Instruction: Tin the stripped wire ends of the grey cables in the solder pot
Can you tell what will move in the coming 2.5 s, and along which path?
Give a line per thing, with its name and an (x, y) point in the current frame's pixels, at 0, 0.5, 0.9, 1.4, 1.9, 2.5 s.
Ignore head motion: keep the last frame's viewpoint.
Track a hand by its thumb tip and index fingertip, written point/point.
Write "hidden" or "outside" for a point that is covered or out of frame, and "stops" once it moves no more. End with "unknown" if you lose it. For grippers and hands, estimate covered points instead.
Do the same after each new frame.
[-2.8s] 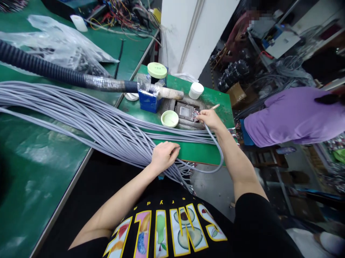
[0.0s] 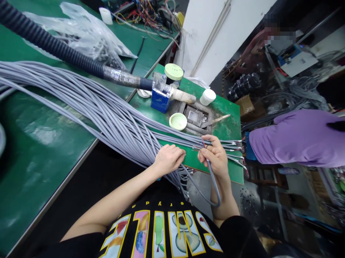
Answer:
grey cable with stripped wire ends: (215, 183) (213, 183) (212, 183) (210, 186) (208, 195) (204, 190)
left hand: (185, 155)/(183, 154) (185, 155)/(183, 155) (184, 154)/(183, 154) (186, 152)/(186, 151) (194, 154)/(191, 154) (192, 152)/(189, 152)
right hand: (202, 148)/(203, 138) (197, 149)/(198, 135) (196, 151)/(197, 134) (194, 153)/(196, 135) (191, 159)/(191, 144) (193, 151)/(193, 154)

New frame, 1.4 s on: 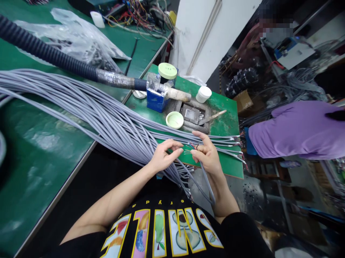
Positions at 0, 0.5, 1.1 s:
grey cable with stripped wire ends: (207, 181) (205, 189) (202, 185)
left hand: (183, 149)/(183, 148) (190, 151)/(188, 151) (188, 149)/(185, 149)
right hand: (191, 150)/(192, 132) (187, 156)/(188, 141) (190, 148)/(190, 151)

